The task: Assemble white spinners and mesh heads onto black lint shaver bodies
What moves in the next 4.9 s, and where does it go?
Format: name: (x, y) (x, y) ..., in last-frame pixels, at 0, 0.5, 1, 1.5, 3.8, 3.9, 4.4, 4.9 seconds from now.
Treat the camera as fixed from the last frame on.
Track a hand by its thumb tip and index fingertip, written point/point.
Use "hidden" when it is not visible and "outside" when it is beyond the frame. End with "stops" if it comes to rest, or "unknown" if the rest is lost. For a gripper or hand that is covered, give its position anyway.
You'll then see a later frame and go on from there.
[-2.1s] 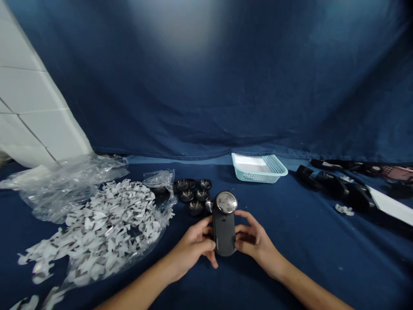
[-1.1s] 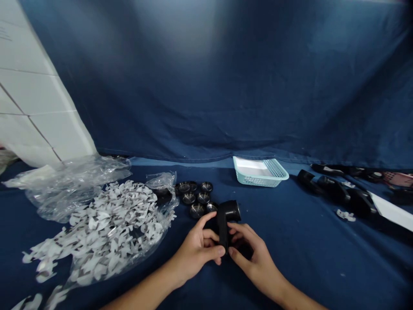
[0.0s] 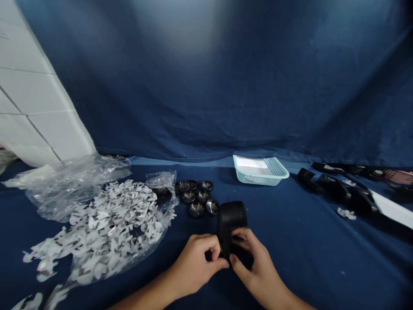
black lint shaver with mesh head: (226, 226) (224, 221) (224, 221) (235, 238) (218, 241) (219, 241) (224, 245) (238, 235)
left hand: (226, 263)/(213, 263) (226, 257)/(212, 258) (227, 258)/(211, 261) (236, 274)/(220, 274) unknown
right hand: (233, 255)/(232, 237) (232, 250)/(232, 240) (233, 242)/(236, 225) (237, 240)/(234, 238) (233, 239)/(235, 219) (237, 233)/(238, 214) (238, 226)/(232, 220) (243, 222)/(233, 223)

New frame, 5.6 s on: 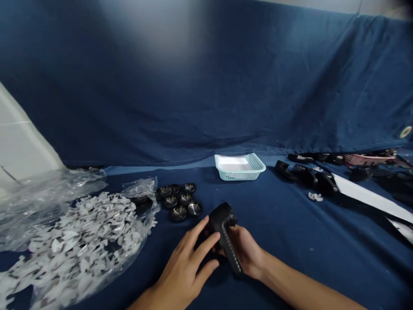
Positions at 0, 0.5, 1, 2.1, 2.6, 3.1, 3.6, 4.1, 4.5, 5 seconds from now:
black lint shaver with mesh head: (226, 234) (224, 249) hidden hidden hidden (208, 244) (235, 277) (235, 282) stops
black lint shaver body without head: hidden hidden (236, 162) (231, 162) (239, 151) (251, 203) (183, 231) (180, 250) (184, 248) (193, 251)
left hand: (212, 262)/(219, 235) (220, 281)/(219, 232) (218, 280)/(210, 227) unknown
right hand: (223, 226)/(213, 232) (218, 242)/(210, 258) unknown

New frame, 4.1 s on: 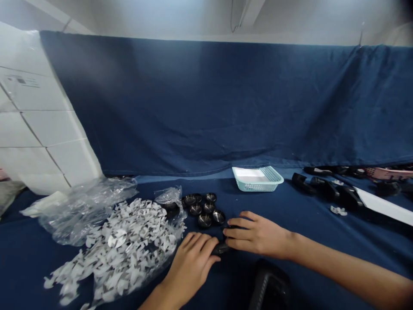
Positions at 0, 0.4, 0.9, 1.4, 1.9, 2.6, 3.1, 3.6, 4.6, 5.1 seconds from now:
black lint shaver with mesh head: (268, 287) (268, 287) (268, 287) (268, 287) (267, 289) (255, 296) (252, 282) (248, 277) (251, 288) (264, 282)
black lint shaver body without head: (221, 246) (222, 247) (228, 254) (218, 249) (217, 242) stops
left hand: (215, 256)/(219, 246) (213, 261)/(220, 253) (234, 296)/(237, 280) (225, 281)/(231, 268) (223, 275)/(229, 274) (248, 309)/(251, 267) (245, 296)/(247, 268) (244, 283)/(242, 264) outside/(233, 271) outside/(243, 280)
right hand: (242, 243)/(224, 246) (238, 243)/(226, 228) (236, 242)/(230, 225) (255, 245)/(236, 231) (280, 301)/(255, 259) (263, 294)/(252, 269) (255, 289)/(249, 260) (252, 284)/(251, 255) (260, 267)/(244, 256) (262, 275)/(248, 263)

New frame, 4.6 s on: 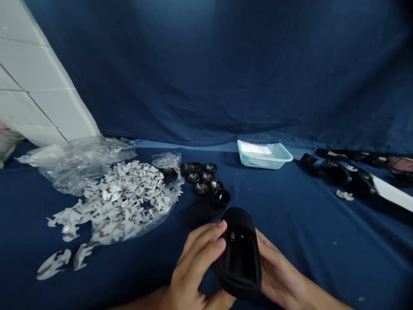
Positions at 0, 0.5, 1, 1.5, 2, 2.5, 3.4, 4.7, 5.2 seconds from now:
black lint shaver with mesh head: (237, 253) (253, 248) (243, 232) (239, 239) (242, 241) (242, 241) (244, 242) (229, 245) (231, 247)
left hand: (234, 292)/(221, 239) (237, 292)/(231, 249) (229, 246)/(224, 214) (237, 245)/(233, 216) (238, 250)/(237, 218) (242, 257)/(236, 222) (241, 253)/(239, 221) (226, 235)/(238, 237) (224, 236)/(226, 215)
right hand: (251, 236)/(235, 224) (252, 243)/(239, 230) (251, 227)/(257, 201) (240, 238)/(241, 216) (242, 245)/(244, 220) (242, 246)/(245, 221) (242, 246)/(249, 223) (246, 243)/(242, 215) (246, 246)/(243, 214)

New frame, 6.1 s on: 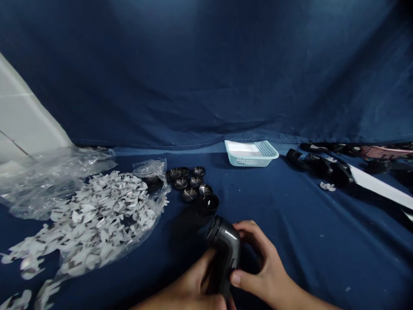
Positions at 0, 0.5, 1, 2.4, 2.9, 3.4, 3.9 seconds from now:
black lint shaver with mesh head: (224, 255) (225, 255) (215, 262) (230, 221) (230, 219) (231, 221) (231, 213)
left hand: (224, 302)/(232, 253) (223, 281)/(237, 261) (202, 237)/(227, 279) (210, 245)/(219, 243) (213, 244)/(219, 235) unknown
right hand: (232, 282)/(234, 232) (237, 271)/(231, 225) (245, 262)/(231, 218) (250, 223)/(246, 203) (249, 221)/(245, 202) (250, 219)/(246, 203) (243, 205)/(241, 198)

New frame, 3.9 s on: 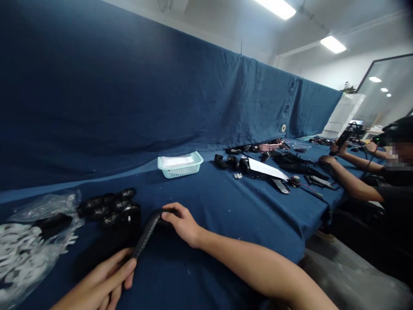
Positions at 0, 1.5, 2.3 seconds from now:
black lint shaver with mesh head: (150, 227) (173, 243) (155, 221)
right hand: (161, 215)/(162, 210) (187, 255)/(181, 223) (174, 212)/(172, 206)

